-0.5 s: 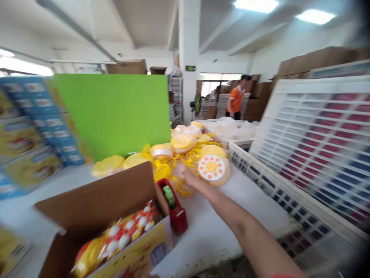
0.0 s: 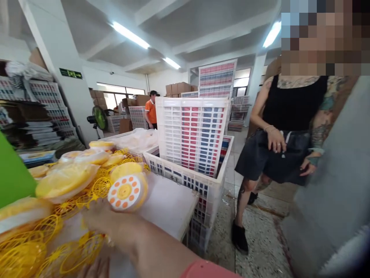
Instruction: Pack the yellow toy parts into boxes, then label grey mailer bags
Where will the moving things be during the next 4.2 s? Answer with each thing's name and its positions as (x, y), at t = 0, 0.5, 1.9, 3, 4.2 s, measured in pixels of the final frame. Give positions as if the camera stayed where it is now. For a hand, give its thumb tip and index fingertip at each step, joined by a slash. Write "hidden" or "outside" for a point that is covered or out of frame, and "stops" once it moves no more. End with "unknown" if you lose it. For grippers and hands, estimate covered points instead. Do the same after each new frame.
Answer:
yellow plastic mesh basket: (81, 252) hidden outside outside hidden

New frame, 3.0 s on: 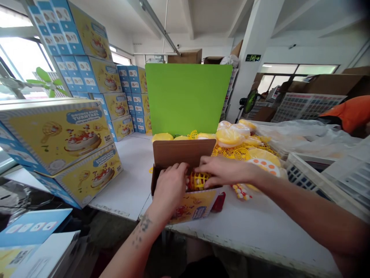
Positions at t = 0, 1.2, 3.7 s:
blue and yellow toy box: (186, 195) (187, 191) (181, 182)
left hand: (185, 171)/(189, 170) (179, 196)/(179, 171) (184, 187)/(192, 178)
right hand: (205, 183)/(195, 173) (209, 192)/(196, 168) (204, 206)/(205, 215)

